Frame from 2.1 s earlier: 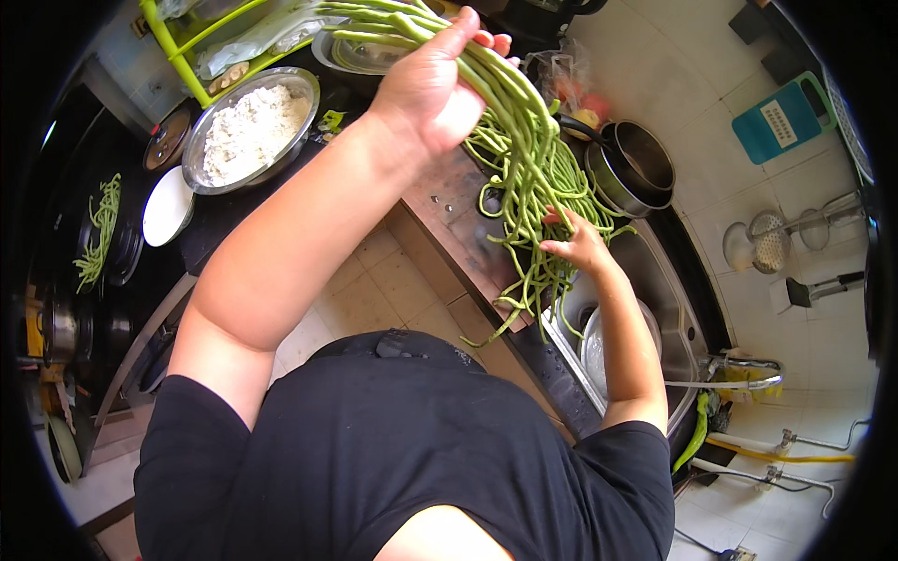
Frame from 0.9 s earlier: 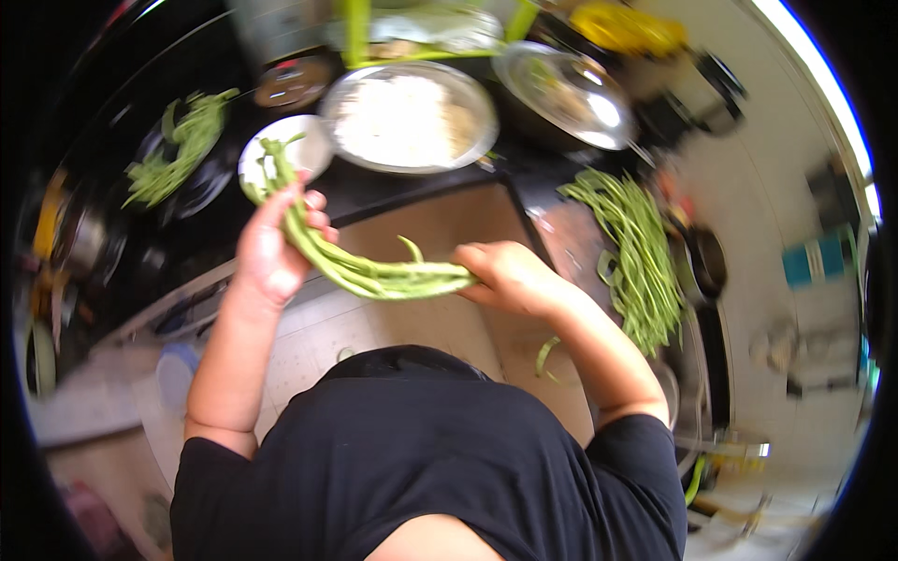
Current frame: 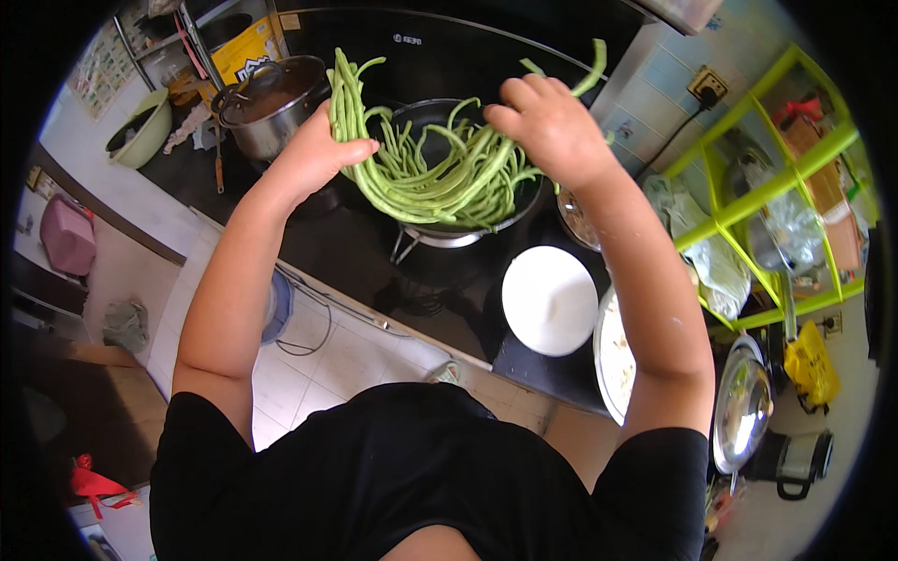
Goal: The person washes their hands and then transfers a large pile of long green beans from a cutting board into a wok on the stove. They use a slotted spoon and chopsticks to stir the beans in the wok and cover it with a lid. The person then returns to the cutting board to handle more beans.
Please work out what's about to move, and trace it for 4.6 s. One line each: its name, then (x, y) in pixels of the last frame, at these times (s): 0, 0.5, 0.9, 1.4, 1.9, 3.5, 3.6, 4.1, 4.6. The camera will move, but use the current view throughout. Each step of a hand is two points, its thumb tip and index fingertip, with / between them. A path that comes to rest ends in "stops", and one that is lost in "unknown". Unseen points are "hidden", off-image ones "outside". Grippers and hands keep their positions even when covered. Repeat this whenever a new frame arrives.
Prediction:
bunch of long green beans: (435, 194) (437, 193) (450, 191) (458, 152) stops
left hand: (377, 141)/(366, 101) (419, 150)/(413, 131) (427, 143)/(423, 108) (432, 211)/(439, 205) (466, 496)/(470, 496) outside outside outside outside
right hand: (515, 126)/(501, 117) (509, 178)/(504, 146) (497, 242)/(503, 209) (464, 359)/(473, 340) outside/(502, 560) outside outside unknown

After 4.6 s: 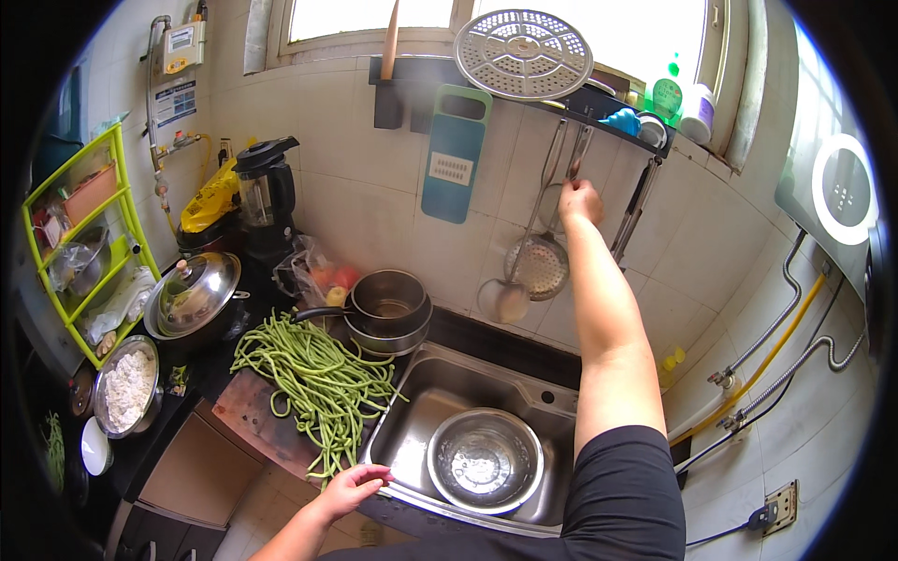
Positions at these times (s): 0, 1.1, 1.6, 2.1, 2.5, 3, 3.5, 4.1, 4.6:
steel slotted spoon: (542, 255) (542, 255) (546, 249) (553, 263) (587, 282) (524, 326) (331, 391) (151, 515) hidden
small wire mesh strainer: (536, 259) (503, 198) stops
left hand: (381, 482)/(389, 470) (363, 479)/(371, 468) (368, 481)/(375, 471) (361, 486)/(367, 476) (363, 479)/(371, 470) (356, 490)/(373, 479) (293, 481)/(323, 474) (188, 555)/(174, 544) unknown
right hand: (566, 181)/(573, 187) (511, 167)/(508, 175) (571, 180)/(584, 181) (572, 189)/(573, 192) (597, 185)/(592, 192) (513, 241)/(518, 241) (331, 530)/(312, 533) outside (136, 558)/(121, 538)

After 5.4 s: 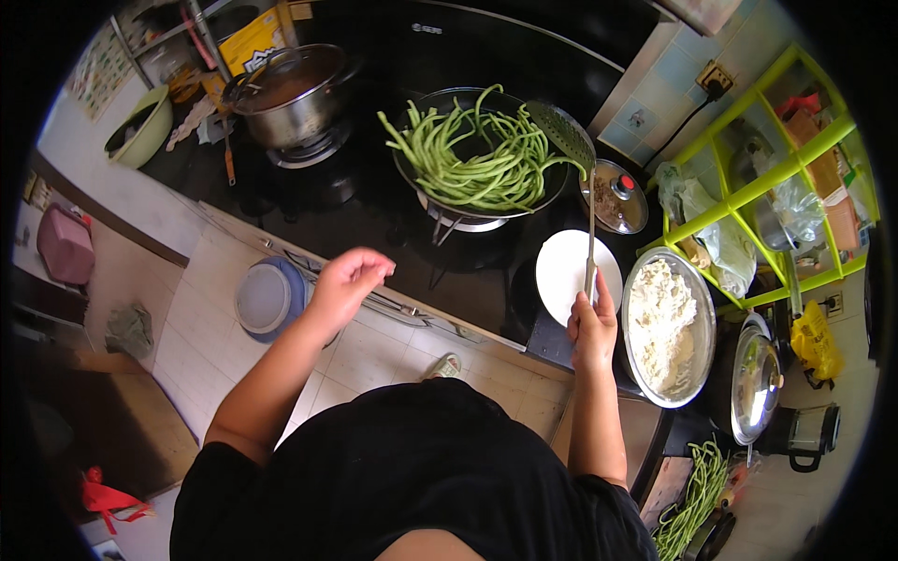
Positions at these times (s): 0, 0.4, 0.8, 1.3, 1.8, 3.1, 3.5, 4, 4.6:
bunch of long green beans: (474, 165) (474, 165) (474, 165) (485, 167) (489, 179) (476, 171) (473, 167) (472, 170) (452, 155)
steel slotted spoon: (578, 157) (550, 157) (452, 114) (446, 147) (482, 132) (503, 127) (533, 115) (493, 127) (548, 120)
left hand: (384, 270)/(390, 269) (444, 182)/(452, 176) (423, 202)/(429, 200) (337, 217)/(342, 216) (349, 216)/(354, 217) (326, 222)/(332, 221) (325, 223)/(331, 222) (330, 230)/(336, 229) (337, 226)/(343, 227)
right hand: (580, 296)/(595, 271) (603, 313)/(613, 282) (552, 231)/(548, 191) (586, 222)/(560, 193) (596, 223)/(570, 182) (525, 234)/(541, 210) (544, 239)/(568, 212) (525, 232)/(539, 194) (637, 285)/(651, 233)

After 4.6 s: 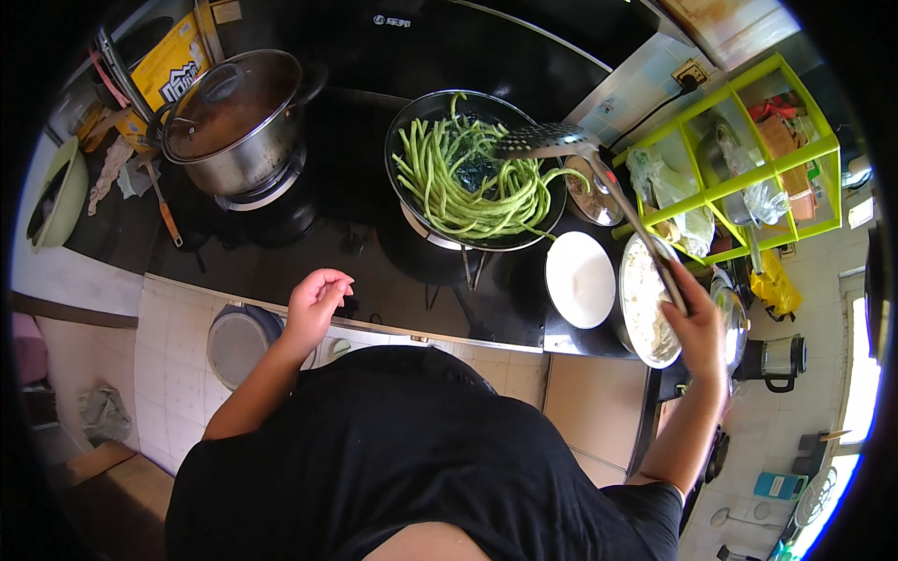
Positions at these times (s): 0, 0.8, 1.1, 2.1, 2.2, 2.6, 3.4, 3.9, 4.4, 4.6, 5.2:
bunch of long green beans: (470, 189) (470, 179) (467, 177) (461, 177) (460, 177) (462, 179) (457, 173) (477, 177) stops
steel slotted spoon: (568, 146) (560, 207) (558, 177) (541, 195) (544, 197) (525, 159) (543, 195) (568, 162) (567, 191) (596, 222) (698, 474)
right hand: (663, 309)/(671, 263) (685, 326)/(684, 286) (690, 308)/(688, 266) (659, 319)/(655, 273) (663, 321)/(656, 275) (631, 280)/(629, 234) (661, 309)/(651, 272) (623, 330)/(629, 292) (574, 371)/(556, 332) (566, 416)/(544, 362) (596, 549)/(588, 529)

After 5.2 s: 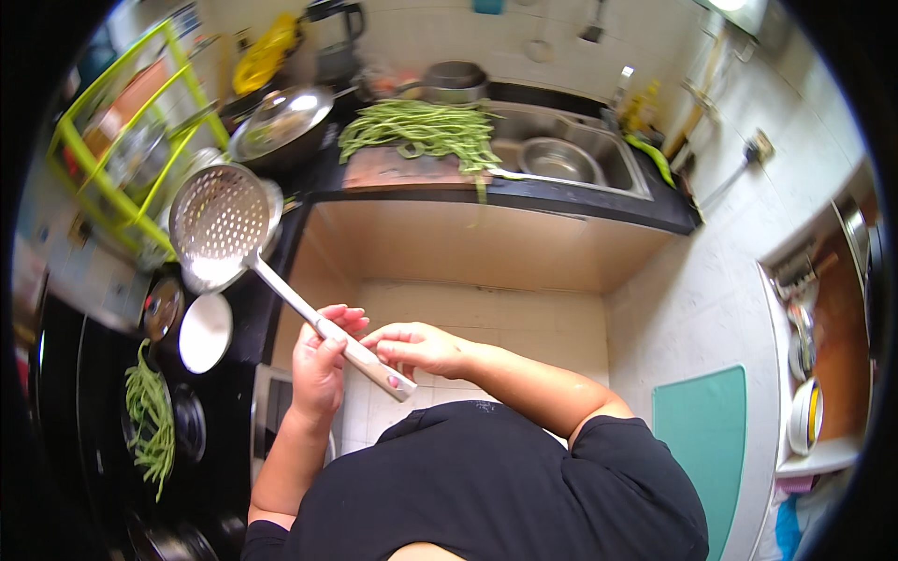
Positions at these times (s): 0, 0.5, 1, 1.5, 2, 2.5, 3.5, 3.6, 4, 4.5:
steel slotted spoon: (241, 245) (627, 215) (709, 248) (730, 250) (748, 251) (725, 232) (463, 311) (421, 343) (309, 423) (204, 494)
pair of black chopsticks: hidden hidden (809, 256) (809, 256) (825, 247) (809, 201) (544, 272) (521, 282) (425, 325) (270, 312)
left hand: (342, 339)/(342, 310) (575, 268)/(589, 274) (640, 219)/(657, 249) unknown
right hand: (379, 345)/(360, 352) (639, 319)/(626, 329) (744, 285)/(735, 286) (821, 250)/(824, 249) (838, 236)/(839, 234) (828, 215)/(820, 198) (555, 290)/(542, 289) (531, 278)/(513, 288) (410, 329)/(420, 333) (253, 296)/(253, 310)

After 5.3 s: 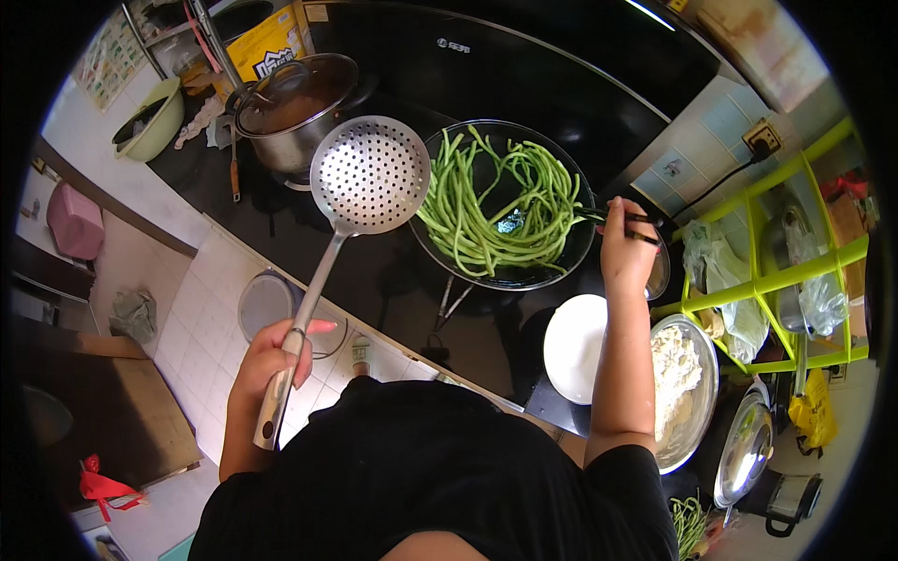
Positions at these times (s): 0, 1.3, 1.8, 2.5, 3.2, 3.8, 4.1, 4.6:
bunch of long green beans: (494, 210) (474, 202) (465, 213) (467, 203) (475, 203) (490, 205) stops
steel slotted spoon: (356, 203) (321, 195) (327, 198) (335, 193) (340, 190) (339, 194) (346, 198) (354, 196)
pair of black chopsticks: (606, 220) (568, 164) (520, 197) (516, 209) (500, 187) (561, 193) (565, 215) (571, 194)
left hand: (291, 361)/(329, 324) (238, 306)/(274, 290) (243, 311)/(279, 296) (247, 305)/(287, 290) (250, 299)/(290, 285) (251, 304)/(291, 290) stops
right hand: (617, 201)/(614, 206) (555, 137)/(561, 145) (513, 191)/(515, 193) (511, 186)/(511, 196) (494, 173)/(495, 174) (577, 176)/(565, 184) (568, 196)/(560, 204) (551, 179)/(553, 180)

